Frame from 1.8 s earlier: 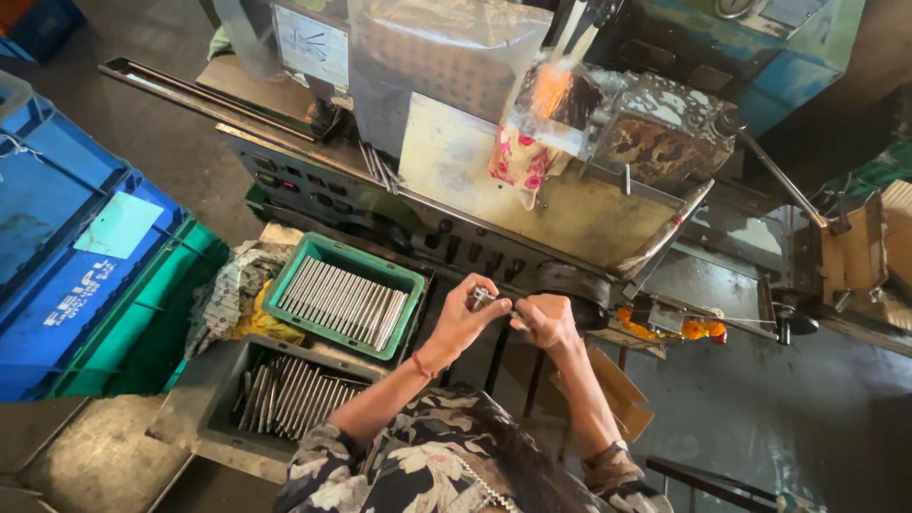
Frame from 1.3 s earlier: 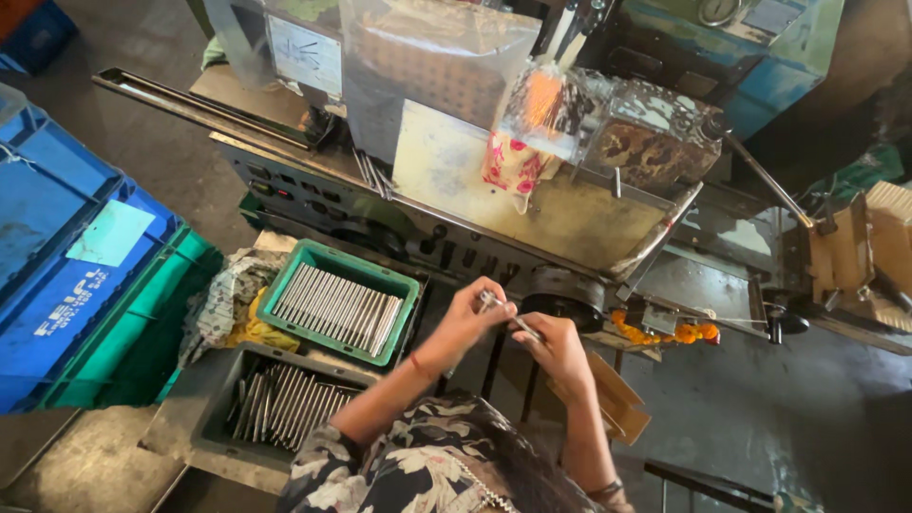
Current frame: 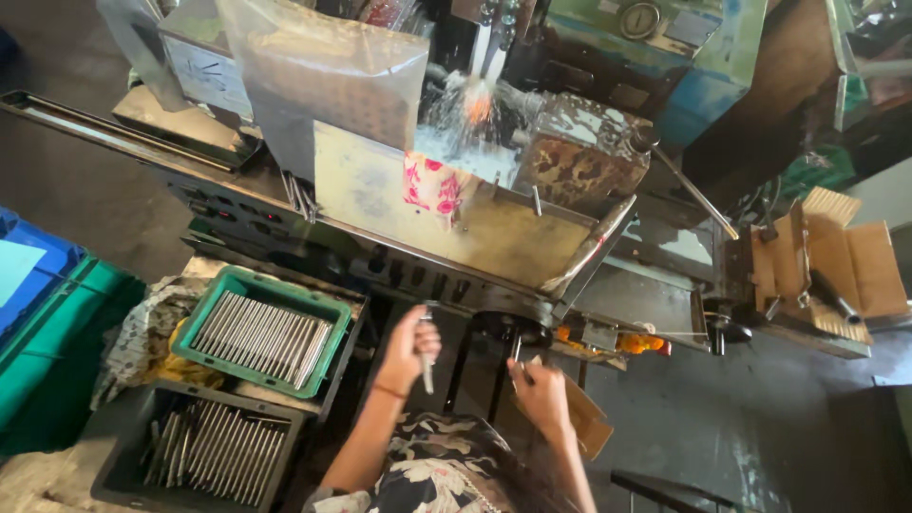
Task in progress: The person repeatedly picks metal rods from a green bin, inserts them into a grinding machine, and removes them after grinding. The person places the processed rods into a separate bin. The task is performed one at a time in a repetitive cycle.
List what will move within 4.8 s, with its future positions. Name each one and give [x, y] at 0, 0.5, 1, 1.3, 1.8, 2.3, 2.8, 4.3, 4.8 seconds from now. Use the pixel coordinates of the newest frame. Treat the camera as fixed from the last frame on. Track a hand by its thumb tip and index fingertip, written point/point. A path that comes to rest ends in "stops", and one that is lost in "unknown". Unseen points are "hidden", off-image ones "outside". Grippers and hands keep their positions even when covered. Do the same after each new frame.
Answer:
steel rod: [426, 359] [338, 328] [387, 234] [433, 185] [487, 118] [486, 120] [486, 116] [479, 81] [480, 80]
ring-shaped metal drive clamp with screw handle: [426, 313] [312, 298] [405, 187] [453, 144] hidden hidden hidden [462, 63] [462, 62]
left hand: [423, 307]/[412, 326] [307, 286]/[312, 304] [419, 187]/[416, 183] [465, 147]/[465, 144] [490, 62]/[473, 68] [489, 61]/[481, 64] [489, 60]/[480, 57] [484, 50]/[463, 49] [482, 46]/[463, 47]
right hand: [509, 363]/[521, 380] [503, 309]/[501, 323] [535, 218]/[534, 227] [628, 193]/[627, 206] [721, 175]/[726, 199] [729, 184]/[725, 209] [729, 189]/[727, 210] [738, 186]/[731, 204] [727, 198]/[721, 218]

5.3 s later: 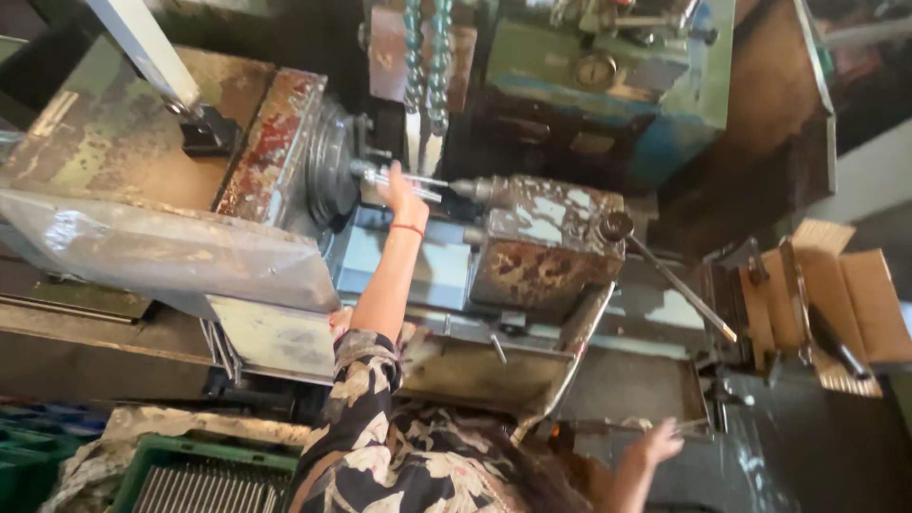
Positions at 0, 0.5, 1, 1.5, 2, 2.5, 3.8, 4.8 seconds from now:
steel rod: [409, 190] [359, 288] [294, 408] [412, 403] [431, 450] [401, 476] outside outside
ring-shaped metal drive clamp with screw handle: [375, 178] [367, 279] [304, 401] [427, 407] [447, 453] [425, 482] outside outside
left hand: [392, 142]/[386, 153] [386, 287]/[380, 299] [317, 400]/[297, 403] [409, 384]/[413, 363] [418, 419]/[418, 425] [392, 466]/[395, 457] outside outside
right hand: [675, 399]/[663, 407] [608, 443]/[603, 448] [473, 338]/[495, 346] [477, 419]/[472, 411] [480, 459]/[478, 467] [463, 470]/[469, 480] outside outside

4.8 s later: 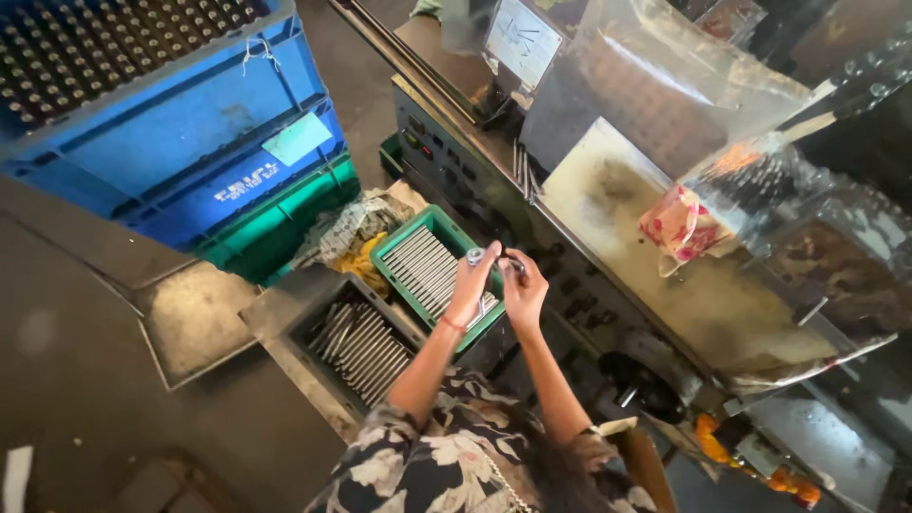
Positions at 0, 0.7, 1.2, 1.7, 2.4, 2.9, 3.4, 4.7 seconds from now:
steel rod: [475, 264] [472, 308] hidden hidden hidden hidden hidden hidden
steel rod: hidden hidden [387, 347] [406, 331] [577, 317] [634, 340] [723, 373] [716, 295]
ring-shaped metal drive clamp with screw handle: [483, 258] [587, 300] [573, 324] [551, 321] [596, 315] [645, 340] [740, 368] [737, 296]
left hand: [496, 246]/[497, 261] [467, 305]/[473, 297] [401, 348]/[406, 330] [422, 324]/[421, 326] [595, 324]/[599, 305] [666, 358]/[657, 344] [741, 373]/[723, 369] [763, 314]/[748, 302]
right hand: [503, 258]/[504, 250] [606, 319]/[608, 315] [591, 340]/[594, 338] [570, 335]/[572, 330] [622, 343]/[617, 334] [675, 363]/[651, 372] [802, 434]/[797, 425] [737, 326]/[754, 324]

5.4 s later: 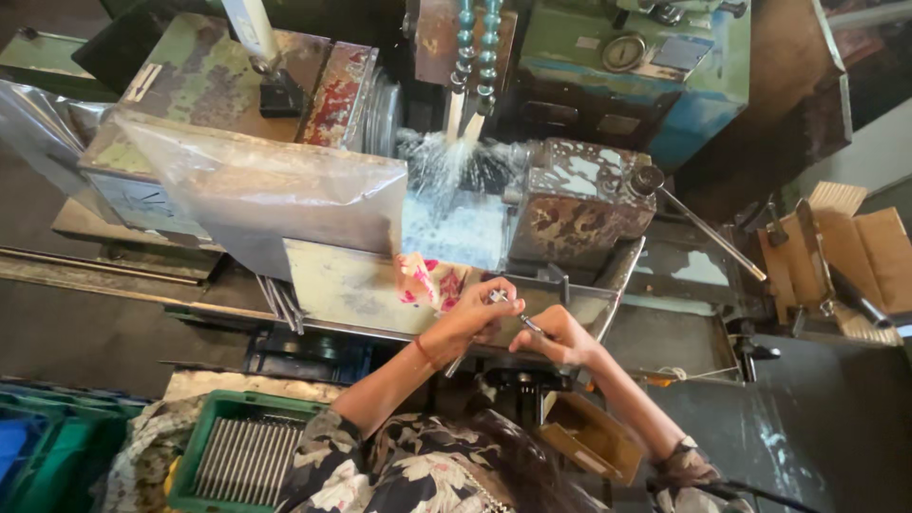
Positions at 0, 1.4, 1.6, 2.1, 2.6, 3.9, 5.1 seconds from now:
steel rod: hidden [470, 152] [473, 148] [458, 154] [455, 143] [423, 254] [496, 457]
steel rod: [472, 338] [474, 159] [482, 146] [462, 146] [466, 131] [457, 136] hidden
ring-shaped metal drive clamp with screw handle: hidden [449, 132] [449, 126] [422, 147] [420, 142] [429, 246] [502, 447]
ring-shaped metal drive clamp with screw handle: [506, 302] hidden [461, 127] [444, 136] [442, 126] [425, 133] hidden
long metal tailstock lever: [711, 232] [705, 218] [704, 216] [705, 214] [704, 216] [716, 235] [716, 235]
left hand: [520, 303]/[509, 303] [473, 119]/[466, 121] [478, 120]/[463, 119] [453, 121]/[446, 120] [449, 111]/[437, 113] [447, 252]/[446, 252] [528, 439]/[499, 453]
right hand: [521, 337]/[517, 349] [751, 219]/[750, 242] [754, 217]/[751, 241] [762, 216]/[758, 239] [757, 216]/[755, 238] [644, 381]/[630, 385] [539, 425]/[521, 429]

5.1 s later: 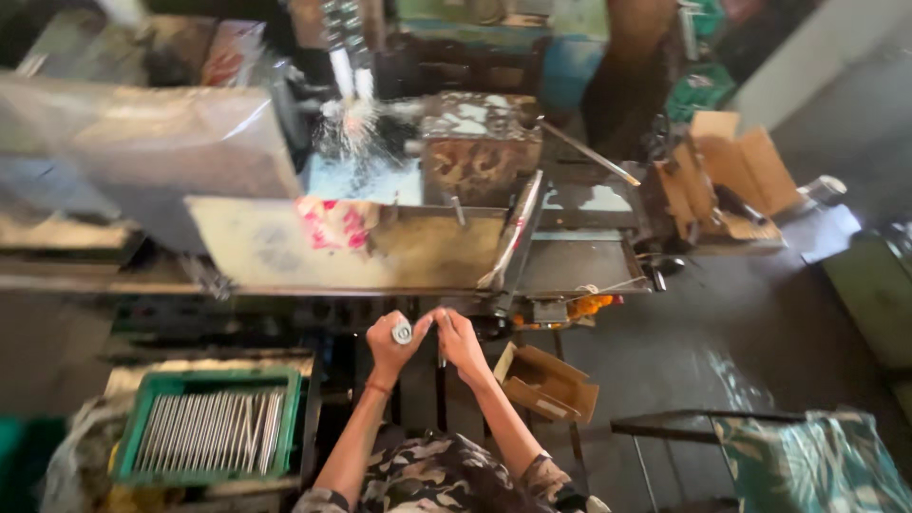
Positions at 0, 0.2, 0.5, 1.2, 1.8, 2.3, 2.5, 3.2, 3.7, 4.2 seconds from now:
steel rod: [400, 336] [367, 337] [345, 354] [230, 417] [232, 408] [244, 406] [246, 408] hidden hidden hidden
ring-shaped metal drive clamp with screw handle: [408, 331] [373, 332] [330, 333] [317, 324] [352, 364] [372, 378] [367, 375] [306, 382] [293, 405] [307, 412]
left hand: [426, 316]/[404, 333] [383, 311]/[379, 338] [338, 314]/[340, 333] [247, 409]/[229, 395] [246, 411]/[230, 389] [242, 386]/[241, 374] [245, 382]/[249, 377] outside outside outside
right hand: [439, 309]/[426, 318] [399, 325]/[396, 320] [349, 329]/[349, 315] [342, 326]/[343, 322] [370, 369]/[373, 363] [390, 381]/[391, 375] [386, 380]/[388, 373] [324, 379]/[326, 375] [308, 402]/[311, 396] [323, 411]/[326, 403]

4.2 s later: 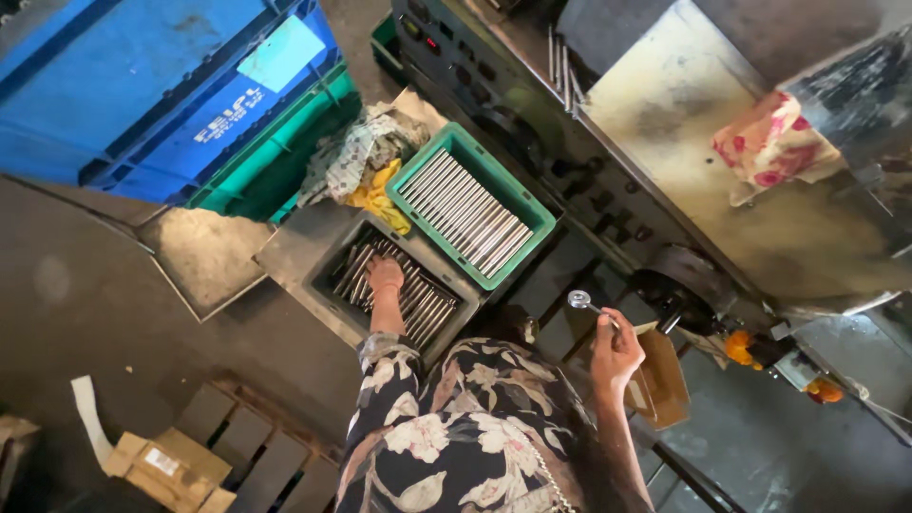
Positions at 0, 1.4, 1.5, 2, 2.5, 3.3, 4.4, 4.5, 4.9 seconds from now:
steel rod: [380, 262] [706, 330] [733, 324] [719, 352] [707, 346] [656, 329] [909, 86] [903, 72] [895, 54]
ring-shaped metal drive clamp with screw handle: [584, 302] [709, 321] [729, 310] [755, 319] [734, 330] [713, 307] hidden hidden [900, 11]
left hand: [392, 254]/[387, 249] [726, 350]/[731, 329] [765, 339]/[757, 317] [790, 336]/[778, 325] [771, 352]/[755, 339] [730, 308]/[716, 304] outside outside outside
right hand: [603, 318]/[606, 310] [727, 314]/[708, 335] [754, 313]/[733, 338] [757, 337]/[780, 331] [740, 359]/[755, 349] [714, 349]/[694, 355] outside outside outside

